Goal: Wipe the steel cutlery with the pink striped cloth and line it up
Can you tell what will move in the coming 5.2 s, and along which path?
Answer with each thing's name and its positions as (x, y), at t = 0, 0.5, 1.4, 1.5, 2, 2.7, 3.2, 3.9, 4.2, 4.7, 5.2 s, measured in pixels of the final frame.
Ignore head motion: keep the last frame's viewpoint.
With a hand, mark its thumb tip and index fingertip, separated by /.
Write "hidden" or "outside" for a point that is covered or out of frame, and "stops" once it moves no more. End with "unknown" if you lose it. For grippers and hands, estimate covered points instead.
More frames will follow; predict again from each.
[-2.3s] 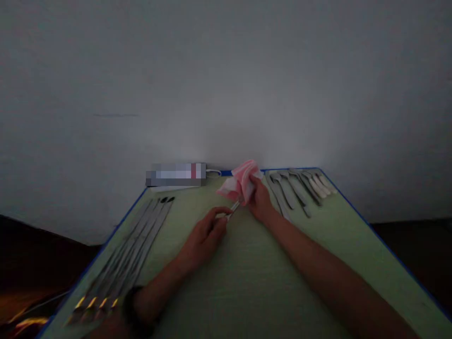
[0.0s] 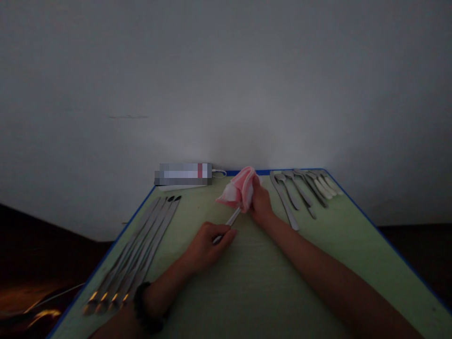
pink striped cloth: (239, 189) (254, 183) (247, 186) (248, 187) (237, 193) (226, 191) (240, 187) (230, 191) stops
steel table knife: (239, 211) (246, 209) (246, 208) (248, 210) (246, 199) (238, 188) (241, 203) (240, 190) stops
left hand: (236, 232)/(221, 248) (237, 238)/(219, 253) (239, 235)/(237, 223) (243, 238)/(238, 227) (242, 228)/(242, 239) (232, 214)/(233, 229) (238, 223)/(230, 239) (235, 215)/(232, 231) (236, 214)/(233, 229) (235, 215)/(232, 234) (235, 214)/(233, 233)
right hand: (255, 177)/(247, 190) (269, 173)/(257, 175) (262, 176)/(252, 184) (261, 176)/(252, 183) (252, 179)/(245, 191) (224, 199)/(228, 195) (244, 184)/(243, 199) (239, 188)/(235, 191) (233, 192)/(232, 190) (235, 192)/(233, 193) (234, 192)/(231, 194)

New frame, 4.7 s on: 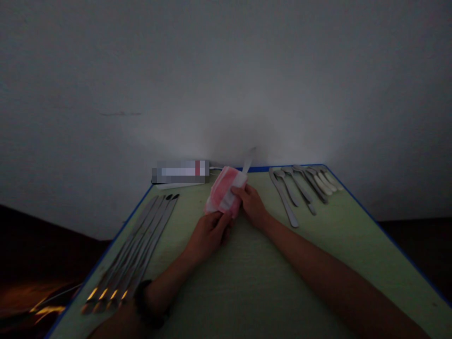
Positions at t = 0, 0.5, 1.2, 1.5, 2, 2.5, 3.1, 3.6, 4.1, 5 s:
pink striped cloth: (225, 191) (225, 190) (226, 189) (226, 189) (227, 190) (249, 176) (239, 183) (230, 190) (251, 175) (231, 188)
steel table knife: (238, 186) (238, 185) (238, 183) (237, 185) (238, 189) (244, 198) (246, 198) (237, 194) (242, 197) (237, 193)
left hand: (233, 212)/(231, 232) (234, 212)/(231, 231) (236, 212)/(231, 230) (235, 211)/(231, 230) (228, 209)/(229, 220) (232, 214)/(231, 232) (231, 213)/(230, 228) (228, 208)/(226, 224) (231, 213)/(230, 226) (230, 213)/(231, 222)
right hand: (233, 189)/(231, 191) (232, 189)/(230, 191) (234, 185)/(228, 188) (237, 182)/(230, 188) (237, 184)/(230, 186) (263, 169)/(255, 175) unknown

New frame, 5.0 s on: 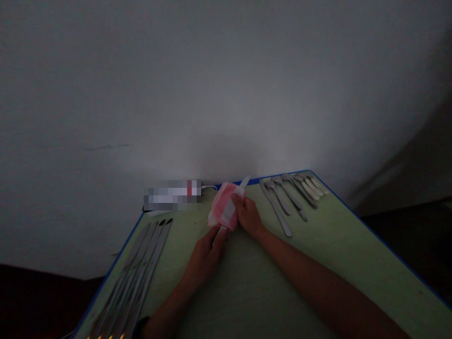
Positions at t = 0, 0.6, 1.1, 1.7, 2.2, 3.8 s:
pink striped cloth: (225, 205) (226, 206) (245, 190) (223, 207) hidden (241, 194)
steel table knife: (231, 210) (232, 211) (240, 214) (230, 210) (236, 216) (236, 217)
left hand: (227, 231)/(228, 240) (227, 231)/(226, 244) (231, 235)/(228, 251) (225, 229)/(227, 242) (226, 231)/(225, 249) (227, 234)/(230, 250)
right hand: (233, 196)/(235, 209) (236, 194)/(236, 209) (258, 182)/(248, 190) (234, 197)/(234, 213) unknown

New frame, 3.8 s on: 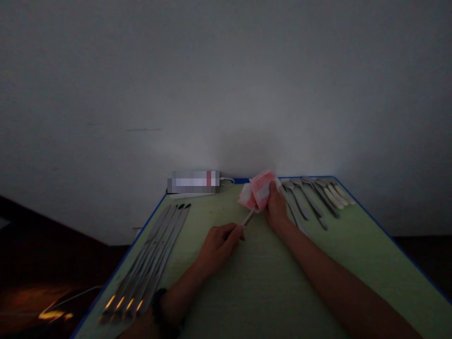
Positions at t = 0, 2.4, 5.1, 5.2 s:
pink striped cloth: (258, 191) (274, 187) hidden hidden
steel table knife: (252, 213) (261, 215) (271, 212) (274, 210)
left hand: (242, 227)/(243, 244) (248, 242)/(249, 236) (247, 256)/(261, 256) (248, 253)/(259, 258)
right hand: (272, 183)/(263, 194) (281, 175)/(272, 183) unknown

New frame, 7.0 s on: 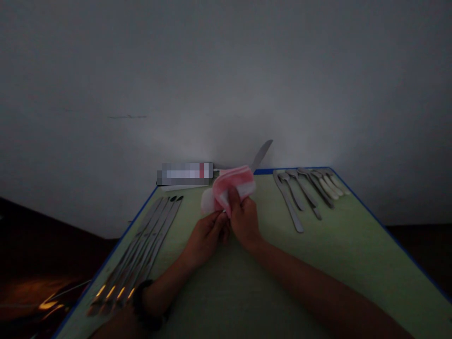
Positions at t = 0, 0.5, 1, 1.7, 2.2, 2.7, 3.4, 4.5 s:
pink striped cloth: (229, 189) hidden hidden (260, 175) (270, 168) (281, 160) (252, 211) (234, 252)
steel table knife: (243, 186) (249, 198) (257, 195) (248, 197) (253, 197) (256, 194) (219, 190) (271, 199)
left hand: (228, 214)/(227, 232) (232, 223)/(224, 243) (235, 224)/(224, 245) (227, 223)/(221, 244) (229, 227)/(224, 248) (231, 224)/(225, 248) (204, 223)/(201, 247) (256, 234)/(256, 238)

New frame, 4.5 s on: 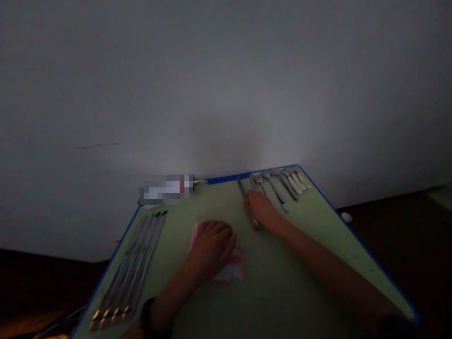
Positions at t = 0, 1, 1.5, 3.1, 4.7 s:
pink striped cloth: (218, 254) (214, 251) (214, 251) (213, 243) (227, 223)
steel table knife: (148, 259) (148, 259) (148, 259) (153, 260) (179, 243)
left hand: (233, 236)/(234, 239) (254, 209)/(249, 212) (259, 202)/(251, 205) (163, 239)/(159, 236) (187, 237)/(183, 243)
right hand: (245, 202)/(247, 201) (264, 218)/(259, 211) (264, 216)/(259, 209) (202, 231)/(201, 221) (223, 228)/(223, 216)

